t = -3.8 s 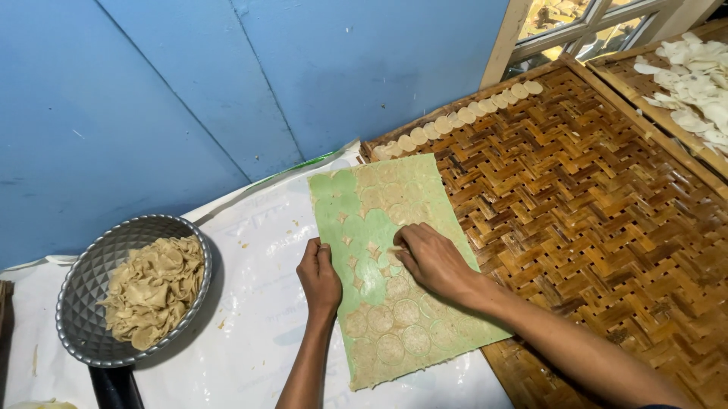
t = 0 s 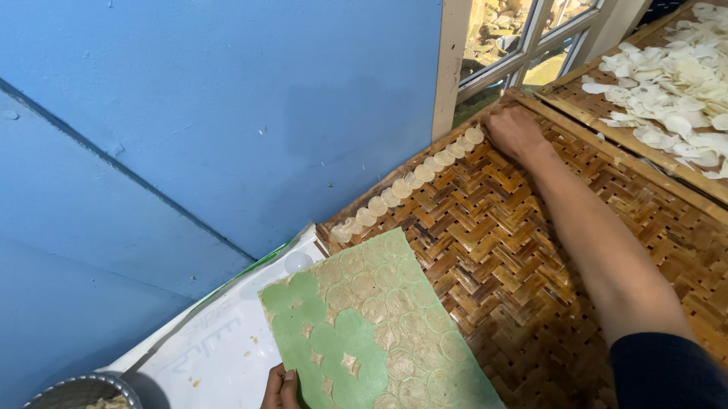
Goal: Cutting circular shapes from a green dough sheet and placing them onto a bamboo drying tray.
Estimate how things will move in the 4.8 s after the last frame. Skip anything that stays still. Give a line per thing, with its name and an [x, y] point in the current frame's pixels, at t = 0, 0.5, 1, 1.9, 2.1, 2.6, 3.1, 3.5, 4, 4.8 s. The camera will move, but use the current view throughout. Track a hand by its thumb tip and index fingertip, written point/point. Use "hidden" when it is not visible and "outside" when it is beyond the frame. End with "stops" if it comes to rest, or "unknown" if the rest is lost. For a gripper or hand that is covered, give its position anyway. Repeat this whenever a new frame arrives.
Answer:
green board with cut dough sheet: hidden hidden [385, 348] [378, 372] [381, 373] [381, 371] [379, 361] [379, 360] [381, 359] hidden
round beige dough disc: hidden [481, 128] [491, 122] [496, 109] stops
round beige dough disc: hidden hidden hidden hidden hidden hidden hidden [364, 304] [363, 311] [489, 124]
right hand: [491, 129]/[492, 127] [488, 117]/[495, 115] [503, 105]/[501, 102] [382, 383]/[386, 379] [379, 346]/[381, 339] [374, 298]/[375, 291] [367, 291]/[366, 284] [367, 290]/[372, 288] [369, 296]/[368, 294] [495, 120]/[494, 116]

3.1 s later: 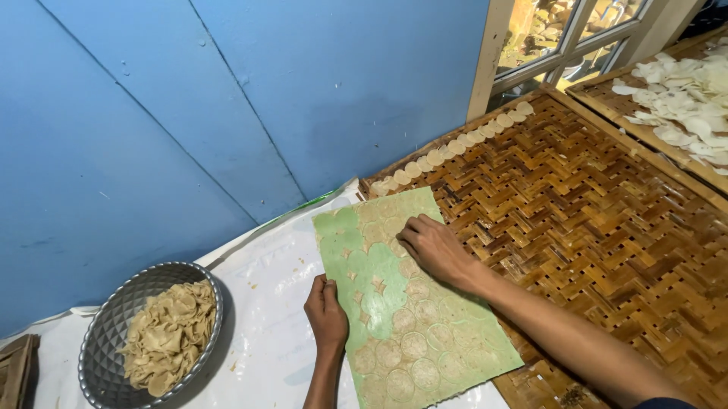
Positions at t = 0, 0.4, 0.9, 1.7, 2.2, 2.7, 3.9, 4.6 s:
round beige dough disc: hidden [400, 244] [400, 245] [521, 125] [549, 102] [558, 104] [550, 100] [550, 100]
right hand: [402, 241]/[401, 237] [402, 239]/[406, 240] [404, 241]/[403, 240] [528, 118]/[528, 114] [547, 98]/[547, 98] [559, 99]/[560, 95] [423, 283]/[422, 282] [419, 270]/[420, 269]

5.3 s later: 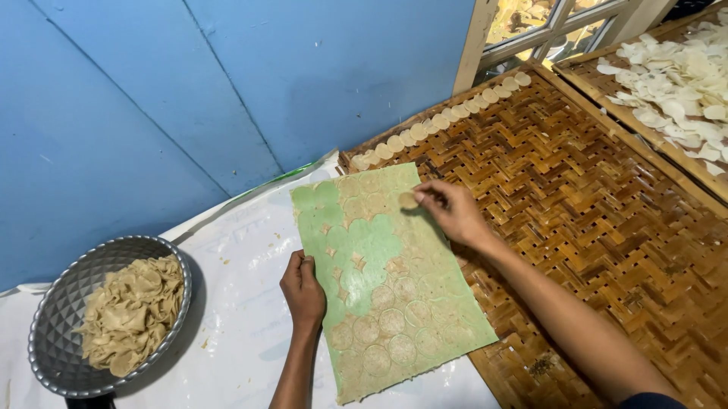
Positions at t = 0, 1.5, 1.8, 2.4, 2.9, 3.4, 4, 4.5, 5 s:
green board with cut dough sheet: [384, 276] [382, 271] [378, 290] [338, 360] [337, 368] [341, 361] [338, 334] [336, 328] [327, 323]
round beige dough disc: [408, 200] [543, 58] [518, 86] stops
left hand: [305, 259]/[321, 259] [303, 295]/[311, 290] [302, 280]/[315, 277] [259, 387]/[275, 379] [264, 400]/[279, 377] [250, 378]/[274, 358] [252, 351]/[270, 336] [249, 332]/[268, 320] [252, 327]/[265, 307]
right hand: [416, 199]/[412, 193] [545, 66]/[540, 60] [470, 173]/[463, 164] [399, 326]/[393, 312] [389, 349]/[384, 333] [380, 317]/[378, 305] [392, 303]/[388, 293] [394, 308]/[393, 299] [362, 310]/[359, 299]

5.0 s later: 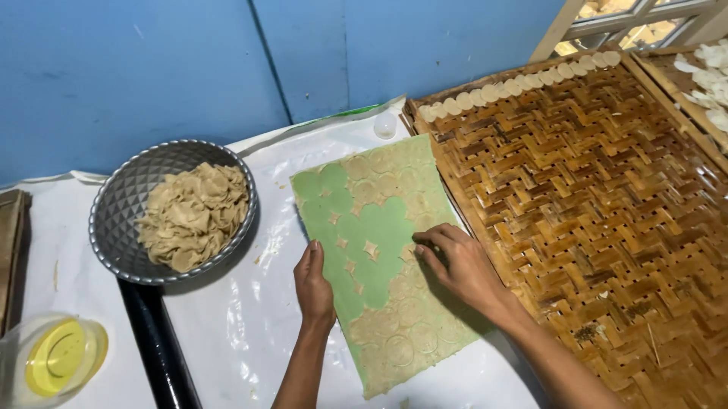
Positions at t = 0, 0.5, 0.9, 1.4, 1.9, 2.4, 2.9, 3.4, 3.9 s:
round beige dough disc: [366, 193] [366, 193] [368, 195] [418, 162] [417, 196] [443, 146] [430, 126] [437, 129] [435, 130]
left hand: [319, 245]/[330, 231] [317, 250]/[338, 243] stops
right hand: [422, 251]/[418, 242] [375, 205]/[369, 189] [368, 200]/[373, 195] [411, 169]/[408, 161] [422, 199]/[413, 199] [445, 145]/[443, 143] [434, 127]/[433, 119] [444, 139]/[443, 132] [435, 139]/[432, 136]

